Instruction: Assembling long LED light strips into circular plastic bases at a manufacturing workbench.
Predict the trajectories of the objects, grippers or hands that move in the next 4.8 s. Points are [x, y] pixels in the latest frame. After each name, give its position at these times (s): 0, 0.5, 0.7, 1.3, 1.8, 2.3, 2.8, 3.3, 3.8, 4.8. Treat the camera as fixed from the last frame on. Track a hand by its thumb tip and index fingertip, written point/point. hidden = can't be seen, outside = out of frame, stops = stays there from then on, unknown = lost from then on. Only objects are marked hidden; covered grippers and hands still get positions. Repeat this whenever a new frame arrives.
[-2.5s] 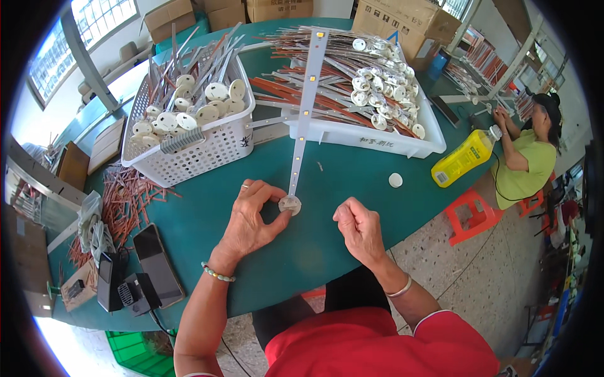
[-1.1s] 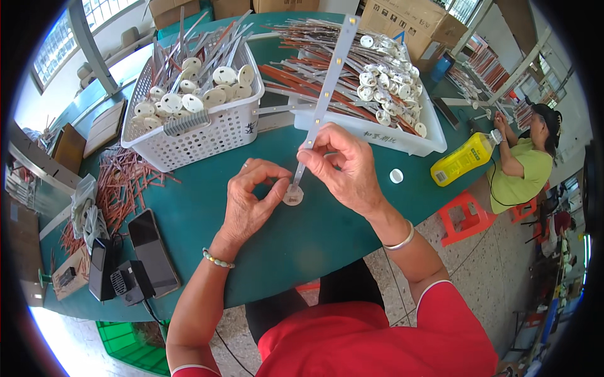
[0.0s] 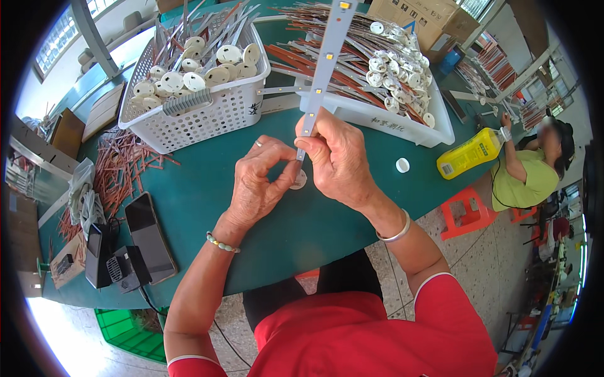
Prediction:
LED strip with round white base: [317, 92] [308, 93] [313, 91] [324, 94] [339, 85] outside [178, 37] hidden hidden hidden
left hand: [295, 164]/[293, 160] [294, 166]/[291, 163] [287, 169]/[286, 158] [291, 183]/[292, 167] [286, 164]/[286, 151] [256, 137]/[273, 140] [246, 139]/[265, 144] [255, 145]/[268, 149] [258, 153]/[268, 154] [261, 158]/[266, 148]
right hand: [301, 135]/[310, 135] [298, 136]/[304, 135] [299, 135]/[306, 134] [306, 129]/[323, 132] [321, 114]/[327, 122] outside [194, 23]/[194, 28] [382, 27]/[378, 27] [382, 25]/[378, 24] [285, 116]/[285, 119]

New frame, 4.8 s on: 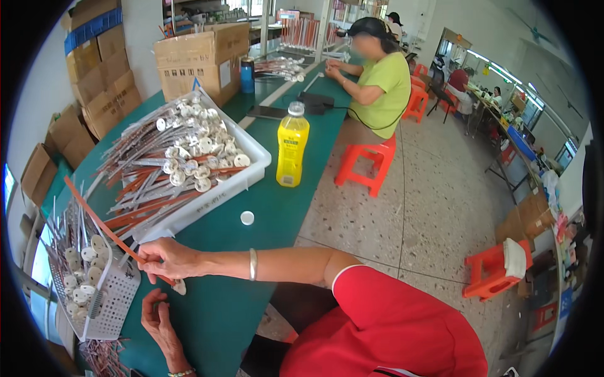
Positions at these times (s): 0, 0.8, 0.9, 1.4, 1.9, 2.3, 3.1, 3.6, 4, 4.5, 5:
LED strip with round white base: [121, 243] [142, 231] [145, 229] [148, 221] [153, 225] [173, 219] [193, 224] [208, 231] [210, 230] [198, 227] [206, 229]
left hand: [161, 301]/[160, 291] [191, 304]/[176, 291] [191, 303]/[177, 289] [196, 302]/[179, 291] [202, 301]/[188, 297] [202, 301]/[186, 288] [217, 303]/[197, 284] [222, 301]/[204, 296] stops
right hand: [145, 269]/[147, 269] [158, 280]/[160, 281] [159, 279]/[161, 280] [162, 274]/[165, 275] [164, 277]/[169, 276] [176, 271]/[174, 269] [186, 273]/[185, 270] [197, 279]/[194, 276] [198, 283]/[195, 281] [193, 285]/[193, 284] [198, 286]/[195, 285]

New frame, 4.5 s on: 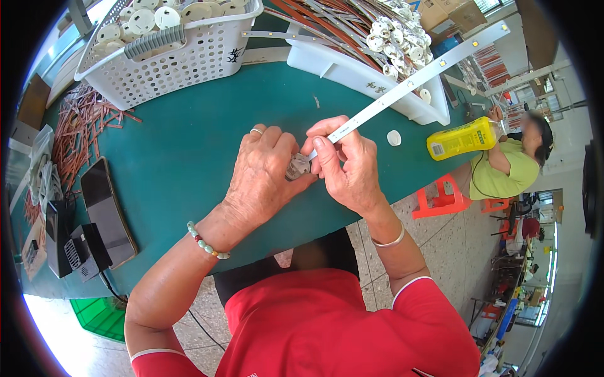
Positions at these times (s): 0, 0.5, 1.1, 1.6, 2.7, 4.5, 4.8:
LED strip with round white base: [387, 100] [394, 111] [389, 104] [386, 98] [367, 83] [379, 76] [355, 58]
left hand: [303, 173]/[291, 153] [305, 174]/[292, 155] [305, 172]/[290, 154] [291, 176]/[285, 152] [296, 161]/[290, 145] [275, 154]/[296, 133] [290, 162]/[296, 129]
right hand: [317, 137]/[313, 135] [318, 143]/[315, 138] [316, 139]/[317, 143] [312, 139]/[314, 142] [306, 132]/[312, 137] [305, 129]/[316, 133] [301, 112]/[310, 119]

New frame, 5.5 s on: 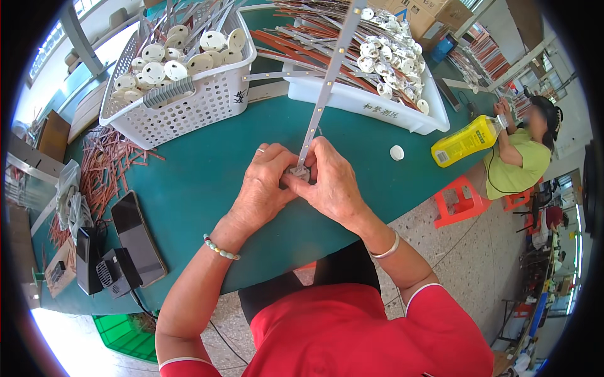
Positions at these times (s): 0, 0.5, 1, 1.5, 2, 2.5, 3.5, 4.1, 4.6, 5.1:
LED strip with round white base: [327, 89] [324, 91] [319, 89] [316, 74] [324, 77] [335, 70] [342, 127] outside hidden hidden
left hand: [294, 185]/[295, 165] [298, 185]/[297, 165] [302, 188]/[298, 167] [298, 189]/[298, 166] [299, 187]/[296, 165] [304, 183]/[297, 151] [297, 174]/[297, 156] [273, 147]/[278, 140] [268, 153]/[272, 146] [270, 160]/[276, 150]
right hand: [288, 176]/[307, 158] [301, 178]/[309, 160] [307, 179]/[312, 162] [314, 170]/[316, 161] [303, 156]/[310, 150] [311, 131]/[316, 137] [309, 155]/[311, 156] outside/[218, 1] [245, 17]/[242, 18] [389, 29]/[388, 35]

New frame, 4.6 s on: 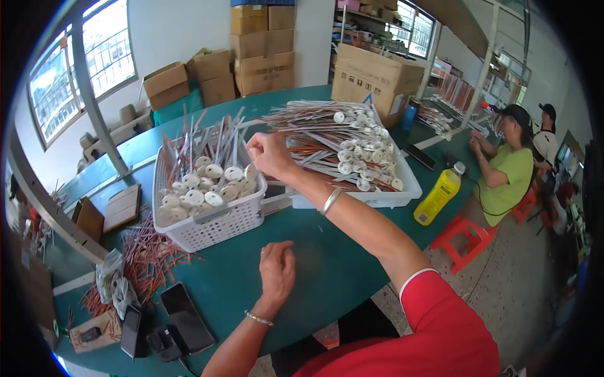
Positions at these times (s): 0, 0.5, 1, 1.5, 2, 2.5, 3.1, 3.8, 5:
LED strip with round white base: hidden hidden hidden hidden [329, 132] [301, 179] [310, 198] [338, 202] [343, 206]
left hand: [288, 250]/[291, 245] [290, 255]/[294, 247] [288, 260]/[293, 251] [282, 262]/[288, 253] [278, 255]/[286, 249] [291, 257]/[290, 236] [309, 264]/[307, 249] [318, 278]/[311, 261] [312, 278]/[313, 264]
right hand: [254, 144]/[252, 145] [363, 122]/[364, 127] [342, 109]/[340, 105] [332, 107]/[330, 111] [329, 145]/[327, 148] [310, 216]/[307, 217] [312, 238]/[313, 238] [318, 245]/[323, 243] [322, 242]/[322, 242]

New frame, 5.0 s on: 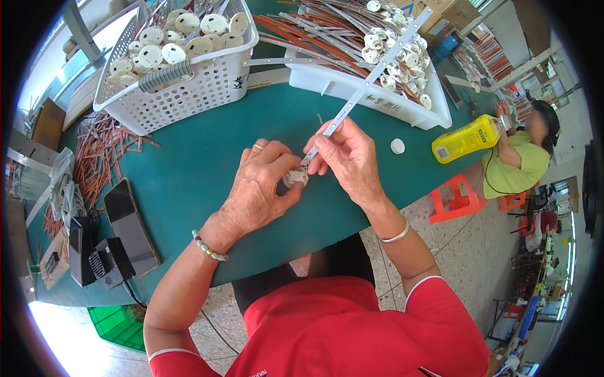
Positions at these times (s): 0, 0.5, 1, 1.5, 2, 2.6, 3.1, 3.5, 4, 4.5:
LED strip with round white base: [358, 96] [340, 85] [317, 78] [311, 80] [311, 81] [284, 80] [293, 77] [297, 77] [303, 76] [324, 77]
left hand: [292, 186]/[297, 166] [283, 180]/[287, 154] [271, 179]/[279, 134] [268, 179]/[278, 131] [267, 181]/[279, 134] [266, 179]/[278, 144] [268, 178]/[280, 141] [264, 166]/[262, 159] [270, 164]/[258, 163] [271, 165]/[258, 164]
right hand: [317, 138]/[317, 137] [296, 136]/[297, 135] [280, 138]/[280, 139] [275, 142]/[278, 143] [277, 143]/[280, 145] [270, 145]/[275, 146] [272, 150]/[266, 146] [269, 146]/[274, 149] [269, 148]/[269, 149] [266, 146]/[277, 150]

